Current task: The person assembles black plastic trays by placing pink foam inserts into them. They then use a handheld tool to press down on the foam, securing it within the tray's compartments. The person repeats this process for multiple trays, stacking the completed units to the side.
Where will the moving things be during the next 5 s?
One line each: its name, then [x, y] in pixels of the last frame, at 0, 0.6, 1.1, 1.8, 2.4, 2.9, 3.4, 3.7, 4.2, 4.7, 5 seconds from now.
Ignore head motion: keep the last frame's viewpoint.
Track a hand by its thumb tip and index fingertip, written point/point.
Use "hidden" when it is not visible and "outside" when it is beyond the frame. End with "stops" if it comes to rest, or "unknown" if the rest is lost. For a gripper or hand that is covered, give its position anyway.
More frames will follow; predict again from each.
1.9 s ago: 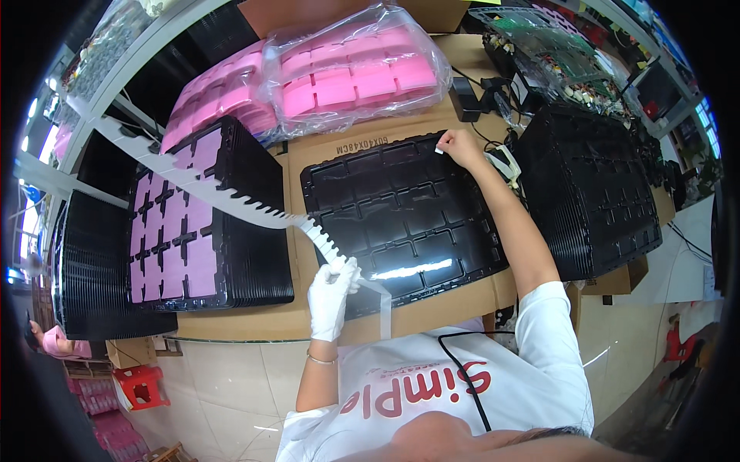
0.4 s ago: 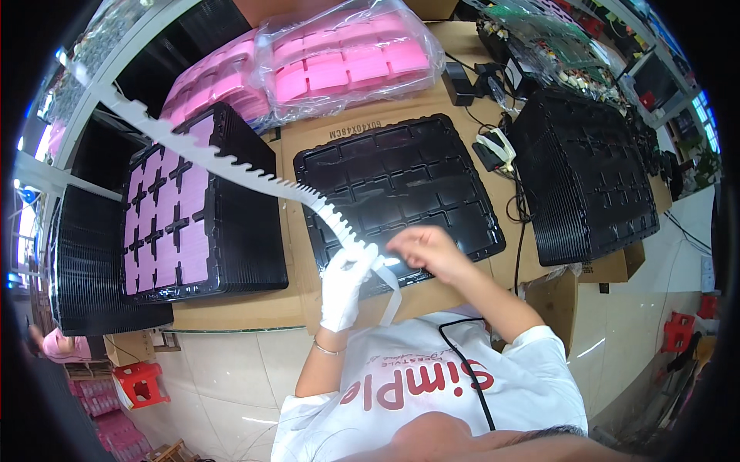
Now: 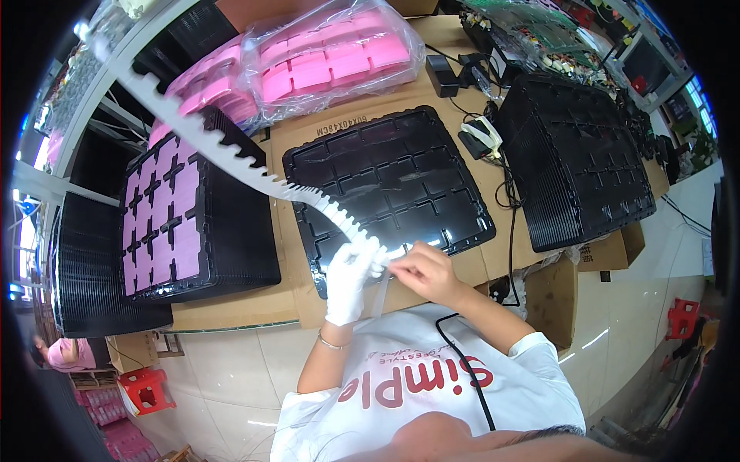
long white adhesive tab strip: [272, 187] [277, 181] [278, 179] [283, 190] [232, 181] stops
pink foam insert: hidden hidden hidden hidden [310, 59] [318, 60] [313, 70] [344, 108] [374, 188] [378, 197] [374, 198]
left hand: [370, 244]/[372, 247] [368, 251]/[368, 253] [369, 252]/[369, 250] [372, 305]/[369, 281] [320, 283]/[331, 282] [292, 222]/[309, 226] [238, 139]/[290, 120] [275, 138]/[284, 140] [317, 245]/[307, 239] [320, 248]/[295, 236] [320, 187]/[311, 174]
right hand: [396, 269]/[396, 265] [470, 223]/[474, 220] [467, 222]/[474, 219] [541, 305]/[544, 302] [380, 92]/[380, 86] [347, 67]/[353, 60] [360, 71]/[367, 51] [416, 96]/[416, 93] [450, 206]/[457, 186] [460, 209]/[468, 189] [417, 153]/[421, 140]

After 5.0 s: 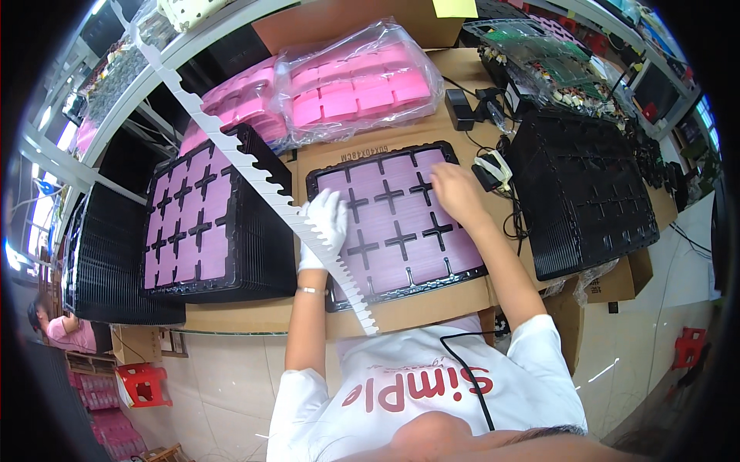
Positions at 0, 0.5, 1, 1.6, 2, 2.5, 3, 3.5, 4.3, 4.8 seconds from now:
long white adhesive tab strip: [275, 199] [275, 199] [275, 199] [275, 199] [275, 199] [275, 199] [275, 199] [266, 225] [258, 225] [250, 225]
black plastic tray: [395, 223] [395, 223] [402, 222] [391, 200] [193, 196] [190, 216] stops
pink foam insert: [395, 222] [403, 219] [401, 220] [393, 194] [189, 193] [188, 216] stops
left hand: [347, 207]/[339, 194] [348, 196]/[336, 186] [346, 297]/[345, 283] [296, 235]/[270, 204] [121, 246]/[117, 236] [262, 263]/[248, 226] [268, 249]/[255, 220] [309, 271]/[323, 268] [338, 272]/[338, 265] [331, 269]/[332, 265]
right hand: [438, 184]/[442, 172] [443, 176]/[445, 167] [481, 272]/[480, 260] [506, 243]/[499, 222] [497, 245]/[494, 225] [493, 248]/[490, 231] [488, 250]/[487, 232] [370, 322]/[365, 310] [370, 296]/[367, 288] [355, 280]/[356, 276]

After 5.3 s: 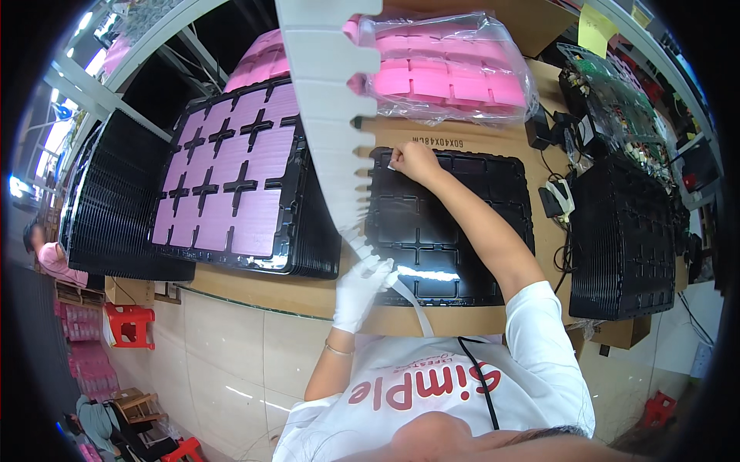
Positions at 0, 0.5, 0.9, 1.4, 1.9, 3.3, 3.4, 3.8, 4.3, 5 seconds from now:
long white adhesive tab strip: [341, 185] [336, 181] [343, 184] [315, 204] [339, 211] [333, 190] [360, 181] [308, 192] [303, 179] [301, 179]
left hand: [387, 265]/[386, 260] [389, 265]/[386, 261] [387, 266]/[386, 262] [386, 275]/[380, 266] [364, 287]/[354, 273] [406, 280]/[404, 275] [411, 274]/[413, 272] [406, 264]/[404, 261] [402, 265]/[400, 261] [403, 267]/[398, 260]
right hand: [394, 163]/[399, 161] [397, 162]/[398, 160] [393, 165]/[395, 165] [396, 286]/[398, 282] [391, 276]/[392, 272] [416, 292]/[417, 291] [425, 292]/[427, 289] [444, 282]/[448, 279] [500, 170]/[505, 170] [498, 173]/[502, 174]

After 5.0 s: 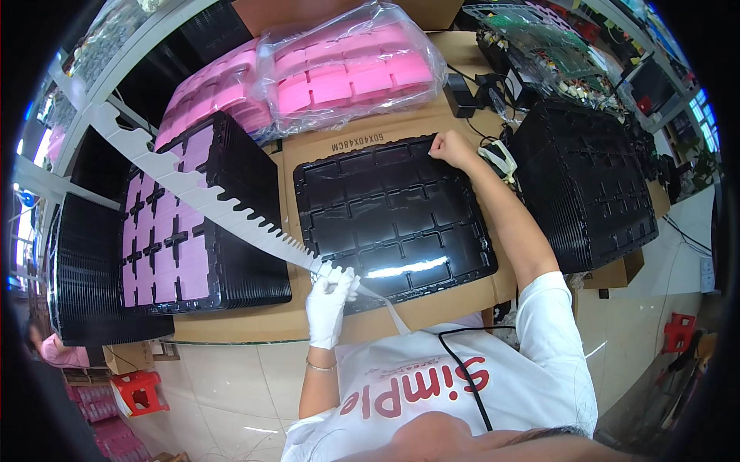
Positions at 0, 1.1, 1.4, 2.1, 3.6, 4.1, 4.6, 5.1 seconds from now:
long white adhesive tab strip: [231, 217] [280, 216] [289, 218] [284, 214] [248, 211] stops
pink foam insert: [350, 72] [350, 72] [350, 72] [350, 72] [357, 71] [342, 72] [345, 84] [373, 146]
left hand: [350, 274]/[345, 268] [373, 275]/[374, 275] [376, 276]/[376, 275] [376, 278]/[375, 278] [351, 212]/[359, 214] [375, 119]/[368, 122] [356, 114]/[347, 101] [311, 183]/[309, 189]
right hand: [432, 154]/[437, 153] [453, 267]/[455, 263] [472, 254]/[477, 250] [468, 253]/[473, 249] [382, 86]/[380, 79] [366, 82]/[368, 77] [377, 81]/[385, 65] [447, 140]/[446, 139]

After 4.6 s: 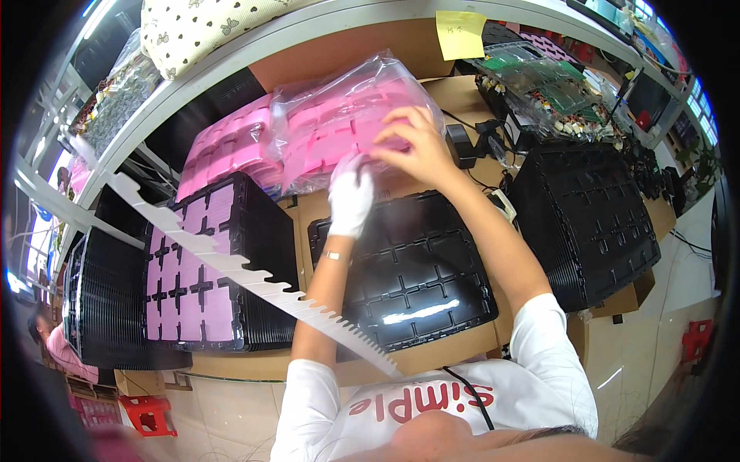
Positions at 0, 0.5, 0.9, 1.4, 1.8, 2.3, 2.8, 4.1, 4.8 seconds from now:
black plastic tray: [401, 271] [401, 271] [401, 271] [401, 271] [401, 271] [401, 271] [405, 283] [187, 267] [187, 267]
pink foam insert: [353, 144] [381, 204] [400, 264] [400, 272] [400, 267] [399, 271] [404, 277] [185, 266] [185, 266]
left hand: [363, 172]/[355, 159] [323, 239]/[322, 243] [344, 320]/[326, 302] [329, 315]/[309, 301] [349, 247]/[334, 236] [354, 301]/[352, 286] [336, 343]/[319, 330] [148, 315]/[132, 315] [251, 314]/[233, 293]
right hand: [380, 144]/[388, 127] [449, 194]/[449, 192] [466, 277]/[472, 261] [471, 273]/[478, 259] [431, 226]/[434, 208] [455, 278]/[448, 267] [484, 306]/[482, 288] [491, 299]/[492, 282] [467, 289]/[461, 270]

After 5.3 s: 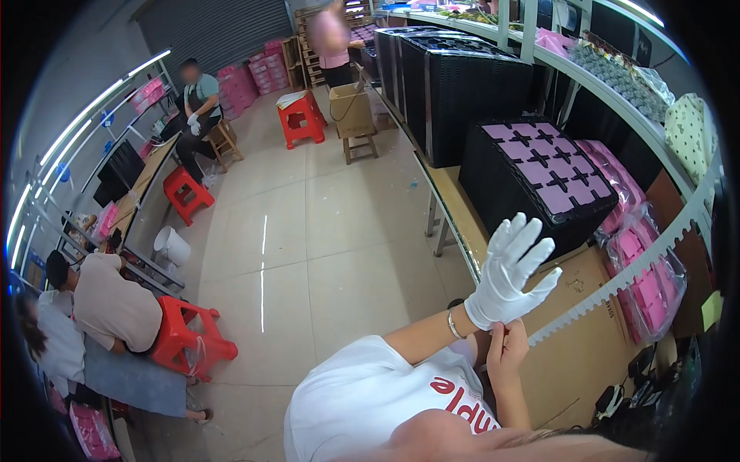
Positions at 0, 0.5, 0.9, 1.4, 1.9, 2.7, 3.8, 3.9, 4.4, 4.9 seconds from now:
stack of black plastic trays: outside outside outside outside outside outside outside [607, 459] [592, 346] [595, 331]
left hand: [549, 273]/[551, 242] [526, 252]/[510, 202] [554, 275]/[572, 236] [568, 284]/[566, 317] outside/[602, 450] outside [564, 431]/[588, 435] [554, 399]/[585, 395] [509, 307]/[530, 292] [522, 289]/[538, 291]
right hand: [493, 324]/[494, 324] [473, 312]/[481, 313] [481, 315]/[486, 315] [514, 438]/[513, 437] outside outside unknown

